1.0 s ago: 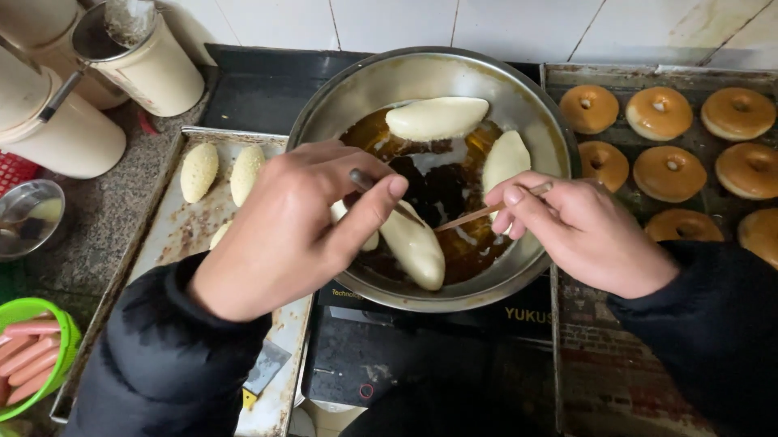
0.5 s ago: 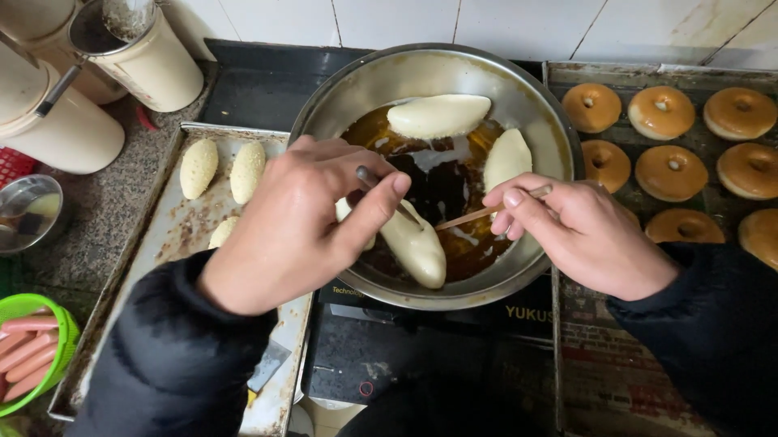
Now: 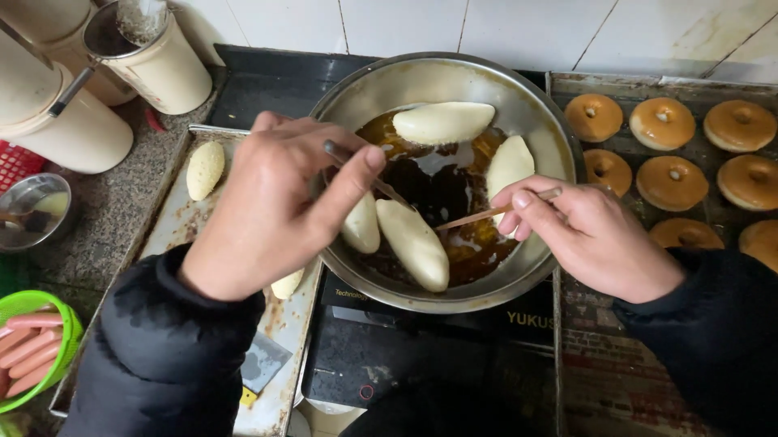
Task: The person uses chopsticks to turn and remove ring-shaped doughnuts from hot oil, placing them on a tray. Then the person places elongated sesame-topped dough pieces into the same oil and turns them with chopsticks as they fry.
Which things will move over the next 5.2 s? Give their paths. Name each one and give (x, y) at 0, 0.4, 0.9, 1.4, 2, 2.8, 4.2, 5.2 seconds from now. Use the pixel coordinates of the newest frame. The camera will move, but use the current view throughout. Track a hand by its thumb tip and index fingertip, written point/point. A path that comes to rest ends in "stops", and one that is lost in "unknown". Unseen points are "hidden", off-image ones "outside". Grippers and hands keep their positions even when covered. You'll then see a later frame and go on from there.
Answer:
dark wooden chopstick: (373, 181) (376, 206) (360, 214) (326, 214) (250, 211) (226, 190) (187, 277) (270, 325)
light brown wooden chopstick: (497, 210) (505, 203) (511, 208) (534, 213) (611, 191) (620, 163) (558, 247) (274, 324)
elongated pale dough piece: (413, 245) (415, 244) (424, 235) (420, 226) stops
left hand: (382, 162)/(357, 204) (386, 187)/(368, 212) (366, 200)/(358, 209) (325, 212)/(321, 217) (230, 247)/(255, 212) (212, 260)/(230, 214) (181, 368)/(192, 312) (294, 412)/(290, 377)
right hand: (519, 199)/(495, 214) (528, 192)/(503, 207) (537, 197)/(510, 213) (567, 206)/(538, 215) (682, 199)/(635, 180) (660, 204)/(625, 171) (585, 316)/(565, 261) outside/(277, 381)

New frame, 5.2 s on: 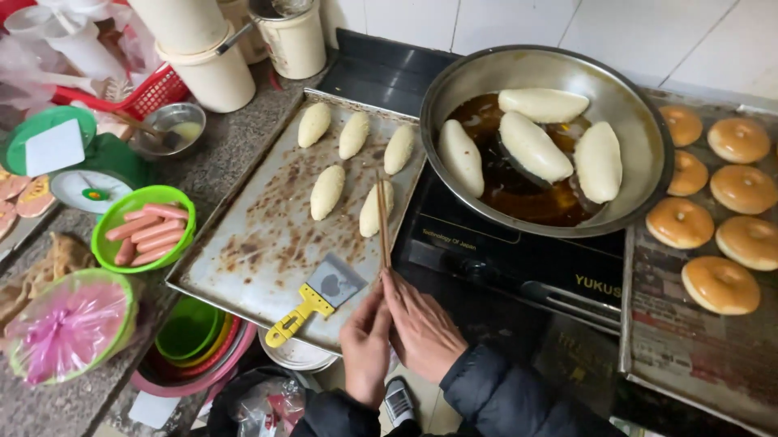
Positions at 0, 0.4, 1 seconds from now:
dark wooden chopstick: (382, 228) (417, 237) (427, 225)
light brown wooden chopstick: (385, 228) (421, 237) (431, 225)
left hand: (389, 304)/(385, 279) (425, 286)/(421, 267) (431, 265)/(418, 256)
right hand: (392, 328)/(383, 271) (459, 324)/(453, 271) (544, 331)/(535, 291)

